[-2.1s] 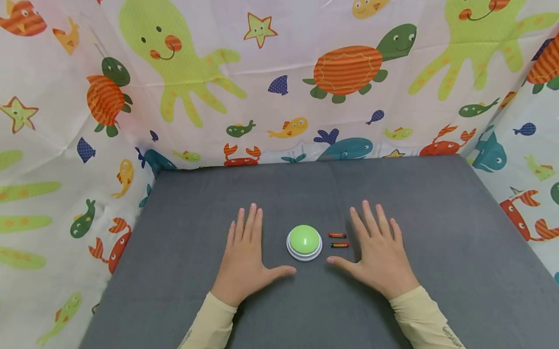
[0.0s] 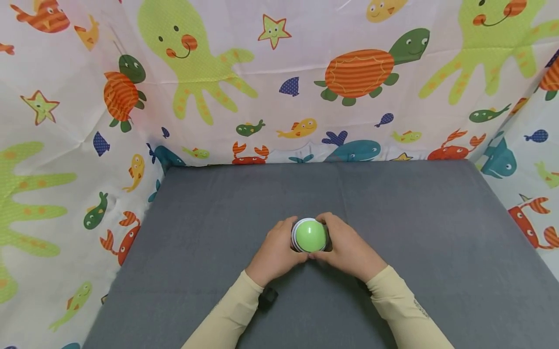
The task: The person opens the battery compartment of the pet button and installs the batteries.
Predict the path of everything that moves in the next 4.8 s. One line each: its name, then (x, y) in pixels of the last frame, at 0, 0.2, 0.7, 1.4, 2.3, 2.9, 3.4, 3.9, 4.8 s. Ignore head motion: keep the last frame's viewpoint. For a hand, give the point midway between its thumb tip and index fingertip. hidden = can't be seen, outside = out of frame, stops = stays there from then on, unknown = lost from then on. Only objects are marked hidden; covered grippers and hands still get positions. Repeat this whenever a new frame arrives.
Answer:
white battery cover: hidden hidden hidden (308, 247) (306, 248) (307, 248) (359, 240) (366, 243) (378, 248)
orange and black battery: (343, 235) (343, 235) (343, 235) (343, 235) (343, 235) (343, 235) (343, 235) (343, 235) (313, 244)
right hand: (314, 238) (313, 238) (318, 232) (313, 246) (312, 248) (315, 250) (364, 247) (355, 238) (316, 244)

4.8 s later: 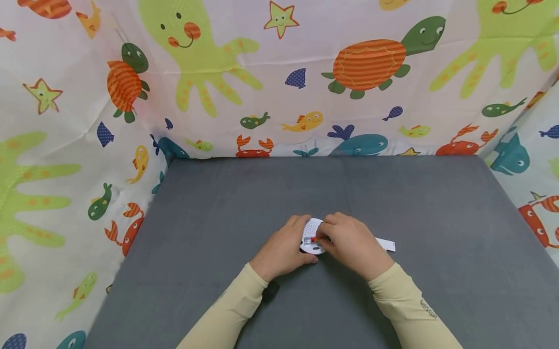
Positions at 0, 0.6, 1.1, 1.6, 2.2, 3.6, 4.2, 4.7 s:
orange and black battery: hidden hidden hidden (343, 240) (347, 234) hidden (318, 242) (320, 241)
right hand: (320, 240) (325, 233) (326, 233) (343, 235) (349, 233) (313, 228) (330, 224) (382, 249)

